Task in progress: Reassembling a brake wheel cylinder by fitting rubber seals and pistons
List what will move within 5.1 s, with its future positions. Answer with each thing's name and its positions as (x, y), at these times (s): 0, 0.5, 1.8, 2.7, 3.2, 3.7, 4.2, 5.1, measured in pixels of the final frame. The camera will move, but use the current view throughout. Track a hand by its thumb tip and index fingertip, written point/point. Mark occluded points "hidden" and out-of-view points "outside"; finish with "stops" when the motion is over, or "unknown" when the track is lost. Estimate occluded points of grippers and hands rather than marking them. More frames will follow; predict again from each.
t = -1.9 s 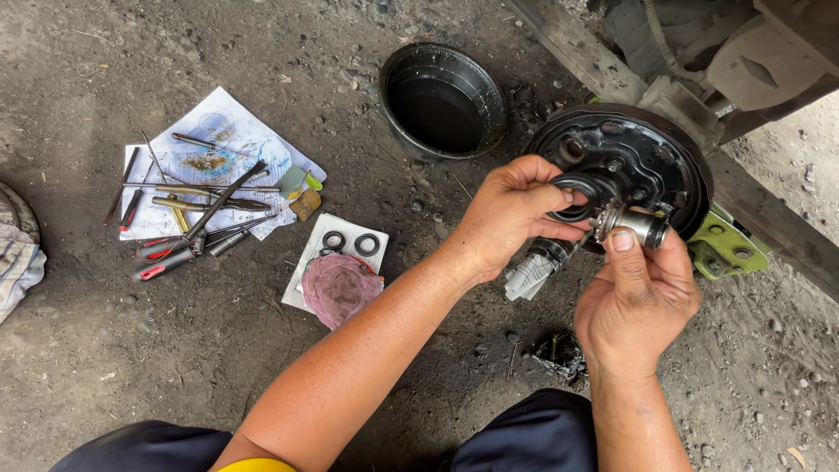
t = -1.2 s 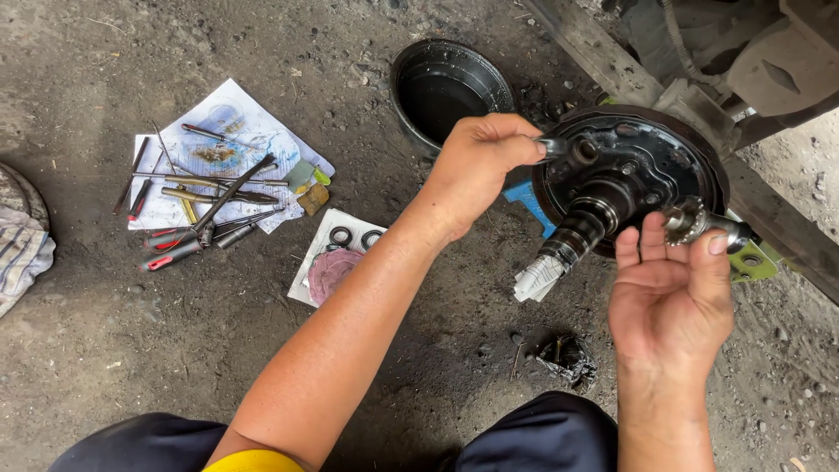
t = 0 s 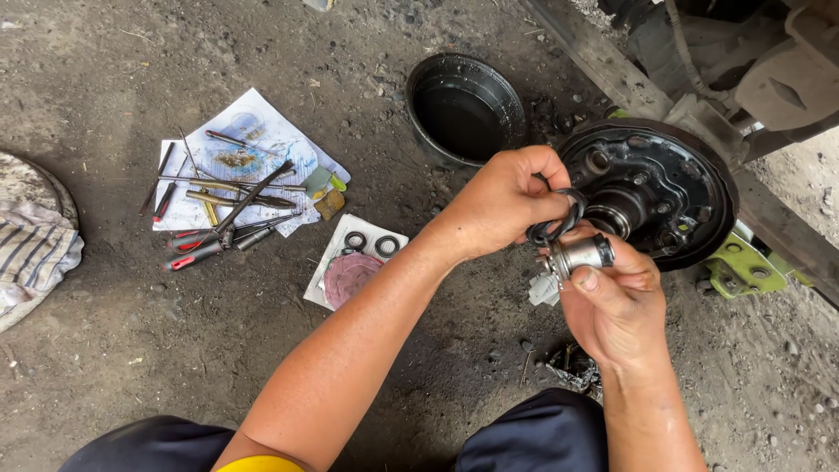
black rubber dust boot: (557, 216) (562, 211) (575, 199) (566, 202) (573, 192) (579, 194) (583, 196) (570, 204)
metal piston with toothed adjuster wheel: (581, 254) (596, 240) (595, 232) (588, 232) (596, 226) (620, 215) (618, 213) (602, 210)
left hand: (567, 202)/(559, 200) (566, 193)/(553, 201) (575, 197)/(571, 187) (554, 201)/(554, 182) (563, 205)/(567, 189) (567, 218)/(566, 189) (574, 223)/(573, 203) (566, 196)/(557, 216)
right hand: (584, 277)/(577, 246) (598, 256)/(589, 228) (580, 246)/(596, 219) (585, 248)/(589, 223) (587, 238)/(598, 216) (635, 220)/(616, 208) (626, 219)/(613, 219) (600, 215)/(601, 202)

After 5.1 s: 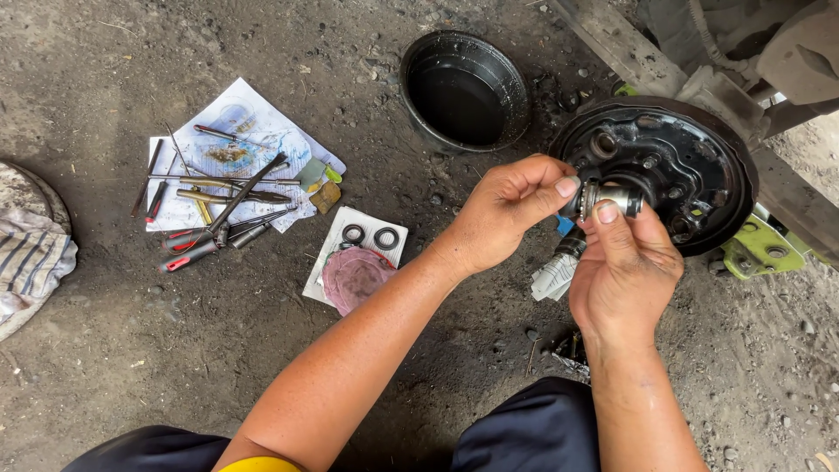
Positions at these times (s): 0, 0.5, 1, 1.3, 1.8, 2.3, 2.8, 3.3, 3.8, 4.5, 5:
black rubber dust boot: (575, 194) (585, 197) (600, 205) (607, 197) (598, 195) (602, 191) (610, 199) (599, 197) (582, 203) (567, 187) (559, 186)
metal piston with toothed adjuster wheel: (611, 201) (622, 201) (637, 200) (643, 197) (631, 199) (635, 196) (642, 197) (632, 198) (597, 207) (560, 182) (555, 185)
left hand: (571, 186)/(562, 206) (583, 187)/(569, 209) (586, 201)/(586, 218) (602, 227)/(597, 228) (593, 222)/(616, 162) (598, 227)/(589, 213) (601, 238)/(600, 229) (596, 237)/(599, 168) (588, 211)/(592, 174) (551, 183)/(569, 151) (552, 184)/(562, 146)
right hand: (608, 206)/(609, 191) (608, 203)/(622, 187) (623, 198)/(636, 185) (627, 198)/(640, 185) (619, 200)/(631, 185) (628, 197)/(634, 187) (631, 194)/(640, 179) (628, 199)/(634, 190) (567, 208)/(596, 191) (590, 203)/(621, 175) (582, 205)/(586, 196)

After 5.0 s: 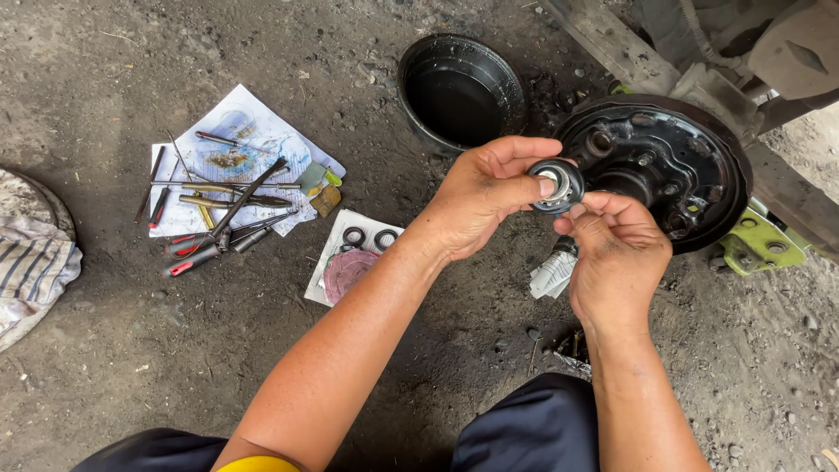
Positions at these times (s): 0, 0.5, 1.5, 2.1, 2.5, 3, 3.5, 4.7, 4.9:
black rubber dust boot: (556, 185) (561, 189) (553, 183) (557, 185) (562, 190) (565, 193) (576, 188) (561, 200) (561, 201)
metal piston with toothed adjuster wheel: (552, 184) (560, 190) (557, 184) (558, 187) (567, 202) (579, 207) (593, 212) stops
left hand: (548, 183)/(558, 145) (556, 197)/(565, 157) (558, 187)/(559, 146) (557, 194)/(564, 154) (569, 218)/(579, 163) (587, 231)/(592, 163) (592, 205)/(594, 163) (558, 214)/(583, 170) (556, 204)/(581, 168)
right hand: (579, 204)/(583, 194) (577, 206)/(583, 190) (558, 203)/(582, 177) (548, 213)/(581, 175) (542, 216)/(598, 163) (553, 219)/(589, 193) (562, 220)/(600, 198) (576, 220)/(592, 200) (576, 221)/(594, 202)

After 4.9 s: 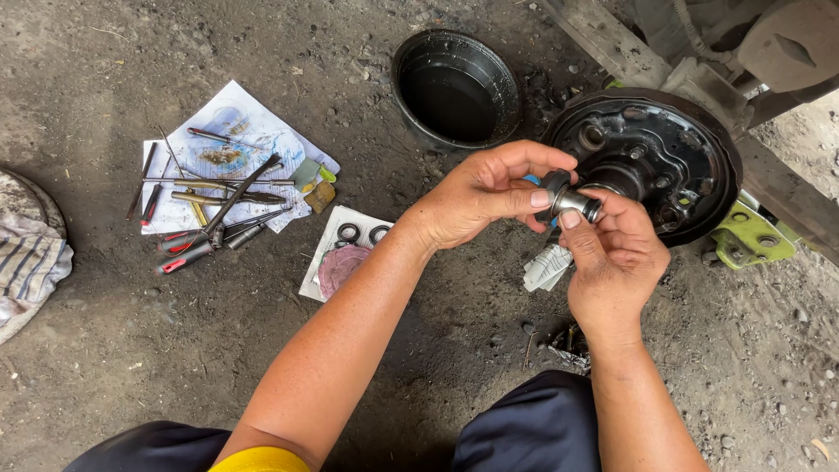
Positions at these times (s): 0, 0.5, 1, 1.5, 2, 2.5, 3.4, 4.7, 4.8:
black rubber dust boot: (552, 195) (556, 196) (558, 194) (555, 191) (570, 181) (565, 174) (558, 184) hidden hidden
metal piston with toothed adjuster wheel: (577, 205) (582, 202) (584, 202) (576, 200) (587, 197) (585, 196) (580, 191) (533, 157) (530, 158)
left hand: (547, 198)/(571, 162) (542, 217)/(570, 152) (536, 189)/(555, 166) (550, 186)/(554, 175) (569, 202)/(570, 171) (576, 200)/(556, 174) (576, 177)/(541, 179) (526, 143)/(498, 149) (524, 143)/(496, 149)
right hand: (567, 214)/(584, 196) (576, 211)/(590, 192) (578, 209)/(591, 191) (557, 213)/(582, 188) (566, 211)/(602, 186) (572, 216)/(592, 201) (564, 230)/(581, 213) (601, 116)/(588, 135) (620, 122)/(600, 128)

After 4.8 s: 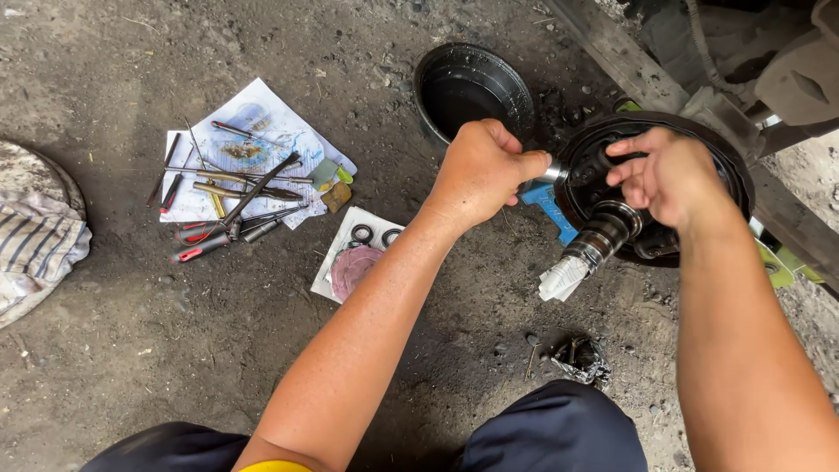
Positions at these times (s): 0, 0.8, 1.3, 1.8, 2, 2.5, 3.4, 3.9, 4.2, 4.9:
black rubber dust boot: hidden (551, 178) (526, 184) (547, 201) (561, 197) (566, 198) (573, 199) stops
metal piston with toothed adjuster wheel: (553, 173) (574, 174) (542, 177) (559, 196) (575, 193) (577, 194) (584, 194) stops
left hand: (549, 159)/(521, 163) (567, 158)/(549, 175) (532, 172)/(527, 178) (551, 188)/(546, 193) (564, 188)/(560, 194) (568, 190)/(566, 192) (573, 188)/(572, 192) (575, 187)/(573, 193) stops
right hand: (637, 146)/(616, 150) (581, 243)/(583, 194) (636, 228)/(618, 193) (584, 398)/(563, 370) (551, 403)/(541, 387) (518, 377)/(513, 370) (528, 379)/(528, 368) (527, 376)/(516, 360) (527, 374)/(519, 360) (532, 372)/(531, 358)

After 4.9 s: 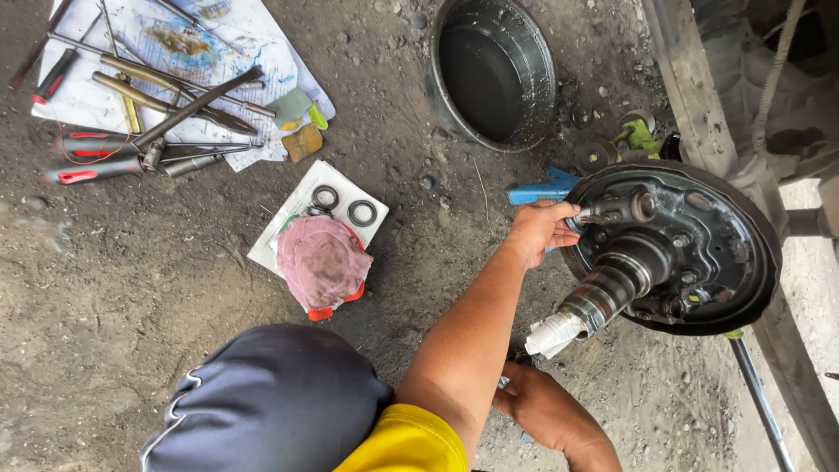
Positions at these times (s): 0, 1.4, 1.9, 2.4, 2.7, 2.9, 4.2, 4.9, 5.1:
black rubber dust boot: (573, 216) (576, 220) (524, 222) (356, 199) (347, 213) (354, 210) (346, 222) (349, 219) hidden
metal piston with toothed adjuster wheel: (585, 214) (586, 219) (538, 222) (364, 201) (360, 209) (365, 208) (346, 221) (347, 217) hidden
left hand: (576, 208)/(573, 215) (579, 208)/(570, 207) (526, 214)/(523, 215) (350, 183)/(352, 182) (346, 196)/(346, 196) (356, 198)/(353, 198) (313, 193)/(299, 195) (286, 162)/(288, 170) (269, 173)/(284, 185)
right hand: (485, 394)/(484, 373) (493, 389)/(488, 370) (483, 391)/(493, 377) (382, 237)/(391, 225) (347, 236)/(363, 190) (349, 226)/(362, 189) (348, 234)/(346, 212) (366, 196)/(360, 184) (347, 185)/(330, 186)

